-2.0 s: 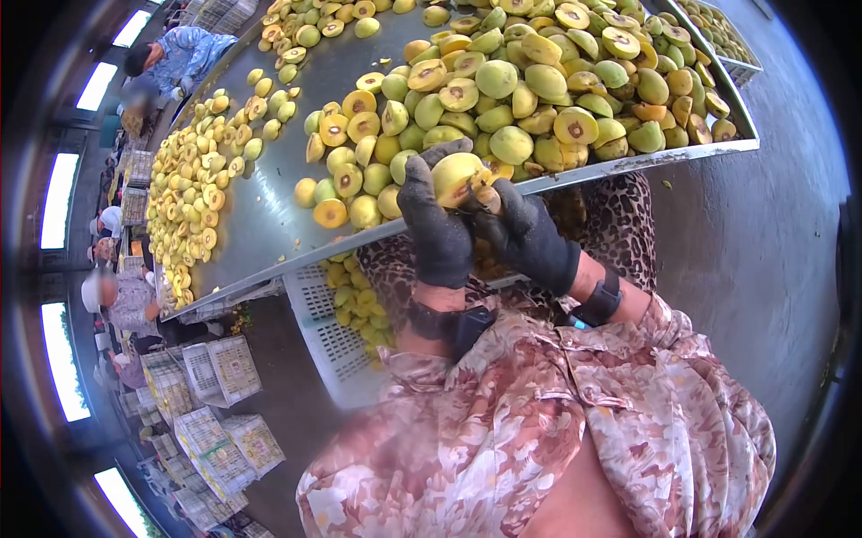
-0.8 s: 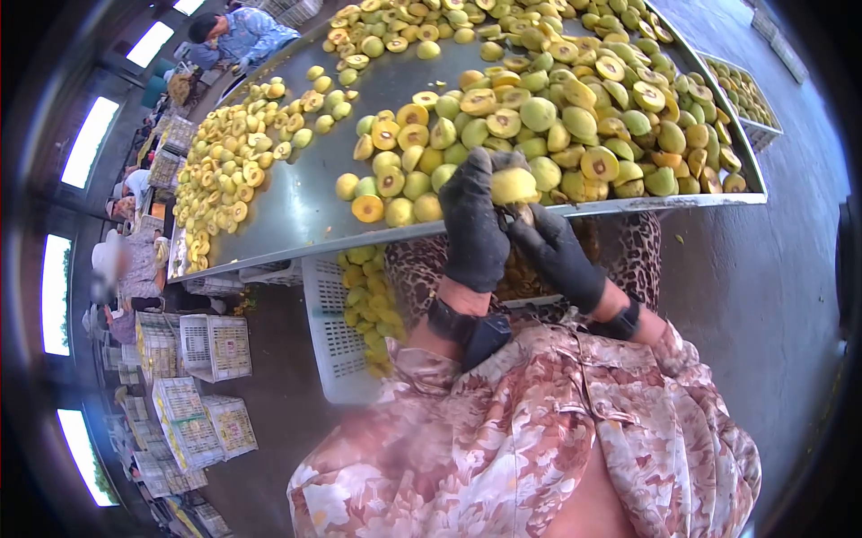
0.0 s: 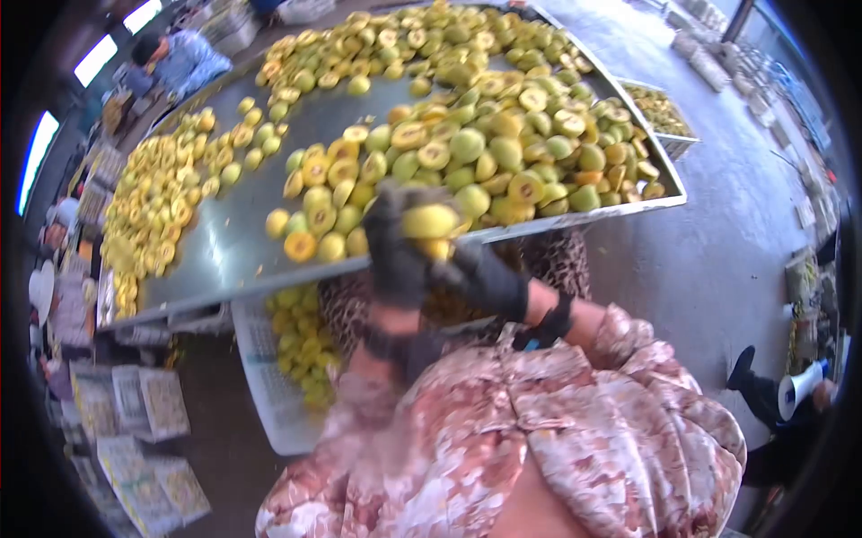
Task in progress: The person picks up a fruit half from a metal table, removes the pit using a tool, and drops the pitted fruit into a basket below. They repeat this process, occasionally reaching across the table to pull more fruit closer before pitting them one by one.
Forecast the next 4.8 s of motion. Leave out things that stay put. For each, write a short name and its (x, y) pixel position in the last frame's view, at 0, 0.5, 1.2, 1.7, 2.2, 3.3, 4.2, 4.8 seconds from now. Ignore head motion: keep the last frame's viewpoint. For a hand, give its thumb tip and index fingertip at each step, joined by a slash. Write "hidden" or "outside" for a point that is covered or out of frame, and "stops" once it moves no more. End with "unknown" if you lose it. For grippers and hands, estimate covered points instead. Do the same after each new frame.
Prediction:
wooden-handled pitting tool: (444, 252) (441, 279) (429, 240) (441, 285) (433, 258) (438, 282) (403, 241) (431, 238)
orange-yellow fruit half: (299, 246) (327, 243) (408, 236) (411, 260) hidden hidden hidden hidden
yellow fruit half: (277, 222) (277, 222) (277, 222) (277, 222) (279, 218) (434, 258) hidden hidden
green fruit half: (299, 223) (299, 223) (299, 223) (299, 223) (299, 223) (299, 223) (375, 227) (425, 221)
left hand: (377, 192)/(426, 198) (308, 237)/(285, 225) (366, 228)/(393, 206) (355, 230)/(394, 238) (287, 212)/(282, 200) (382, 227)/(421, 238) (350, 231)/(362, 204) (390, 217)/(411, 197)
right hand: (434, 275)/(423, 262) (439, 288)/(443, 293) (424, 255)/(430, 245) (452, 287)/(444, 293) (428, 270)/(432, 265) (445, 297)/(437, 303) (400, 252)/(407, 249) (425, 259)/(418, 236)

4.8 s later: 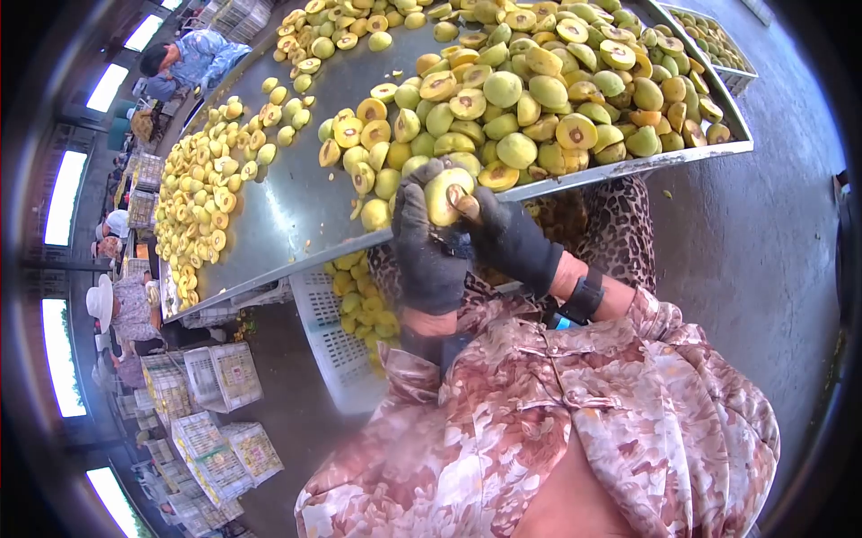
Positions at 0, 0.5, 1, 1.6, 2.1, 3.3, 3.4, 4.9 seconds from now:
wooden-handled pitting tool: (466, 204) (464, 209) (467, 218) (495, 253) (494, 247) (507, 221) (511, 215) (500, 219)
green fruit half: (447, 195) (448, 187) (455, 188) (485, 235) hidden hidden hidden hidden
yellow-green fruit half: (362, 178) (362, 178) (362, 178) (362, 178) hidden (498, 211) (497, 207) (503, 204)
left hand: (410, 193)/(433, 165) (400, 162)/(444, 168) (411, 155)/(447, 172) (439, 198)/(476, 208) (355, 189)/(339, 179) (458, 197)/(480, 178) (457, 195)/(485, 174) (451, 172)/(486, 179)
right hand: (462, 228)/(451, 203) (454, 227)/(439, 211) (449, 249)/(428, 228) (482, 266)/(470, 262) (499, 255)/(505, 256) (504, 237)/(491, 202) (504, 238)/(489, 208) (487, 234)/(479, 223)

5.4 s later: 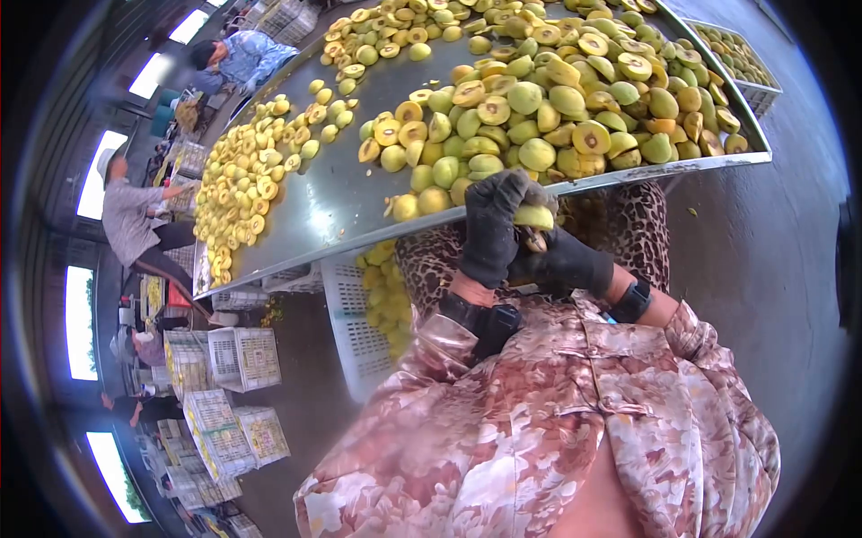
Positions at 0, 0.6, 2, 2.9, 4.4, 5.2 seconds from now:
wooden-handled pitting tool: (533, 239) hidden (485, 238) (518, 239) hidden (460, 199)
yellow fruit half: (393, 157) (393, 157) (467, 220) hidden hidden hidden
yellow fruit half: (414, 152) (414, 152) (414, 152) (414, 152) (374, 256) hidden
orange-yellow fruit half: (412, 133) (412, 133) (412, 133) (412, 133) (412, 133) (420, 158)
left hand: (518, 174)/(535, 199) (342, 217)/(341, 215) (432, 187)/(466, 194) (383, 165)/(380, 157) (347, 215)/(356, 212) (404, 156)/(418, 142)
right hand: (516, 261)/(503, 236) (528, 263)/(534, 260) (478, 252)/(474, 245) (520, 252)/(522, 244) (533, 256)/(533, 251) (462, 208)/(465, 200)

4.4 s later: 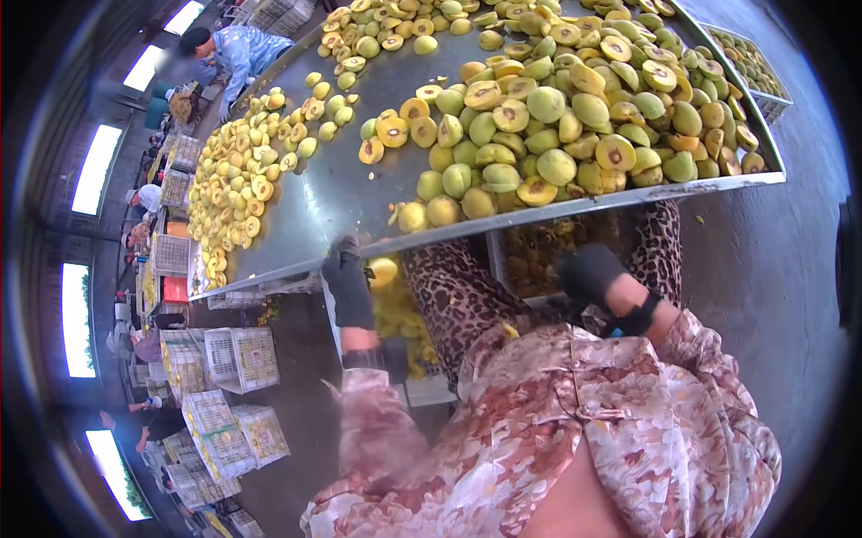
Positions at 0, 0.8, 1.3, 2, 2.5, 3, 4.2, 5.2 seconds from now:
wooden-handled pitting tool: hidden (477, 218) (495, 219) (505, 223) (511, 226) (483, 264) (518, 179) (548, 215)
orange-yellow fruit half: (423, 130) (434, 171) (475, 213) (495, 207) (483, 210) (455, 260) hidden hidden
orange-yellow fruit half: (414, 110) (414, 110) (414, 110) (414, 110) (414, 110) (414, 110) (486, 197) (545, 198)
left hand: (351, 230)/(361, 225) (418, 170)/(432, 153) (426, 201)/(466, 178) (435, 189)/(476, 179) (455, 199)/(469, 191) (413, 230)/(440, 233) (459, 186)/(490, 172) (529, 190)/(536, 171)
right hand: (549, 276)/(549, 270) (480, 229)/(484, 220) (493, 230)/(496, 225) (495, 237)/(486, 220) (495, 242)/(489, 232) (480, 281)/(454, 267) (504, 193)/(506, 183) (531, 219)/(530, 219)

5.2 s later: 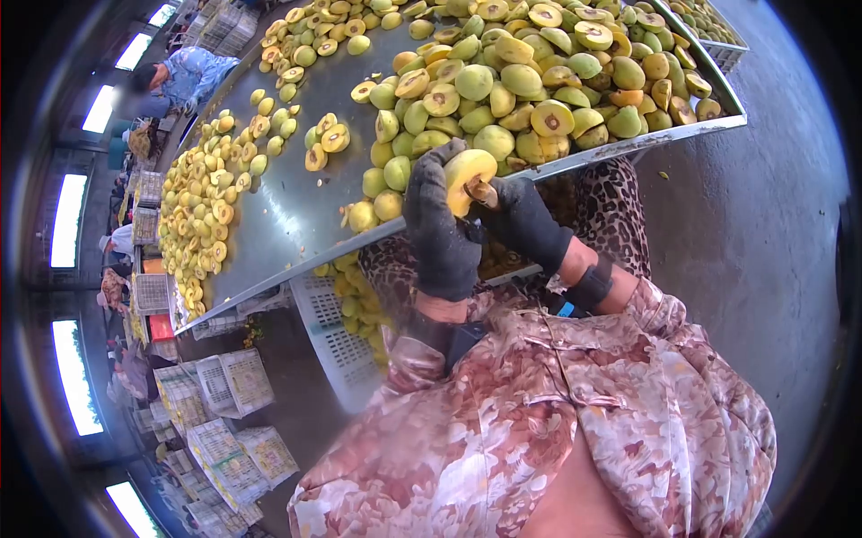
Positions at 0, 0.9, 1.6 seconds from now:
wooden-handled pitting tool: (483, 194) hidden (452, 204)
orange-yellow fruit half: (469, 178) (335, 273) hidden
left hand: (449, 172)/(456, 152) (299, 236)/(311, 227) (350, 145)/(349, 133)
right hand: (465, 201)/(466, 201) (509, 237)/(519, 238) (456, 221)/(446, 199)

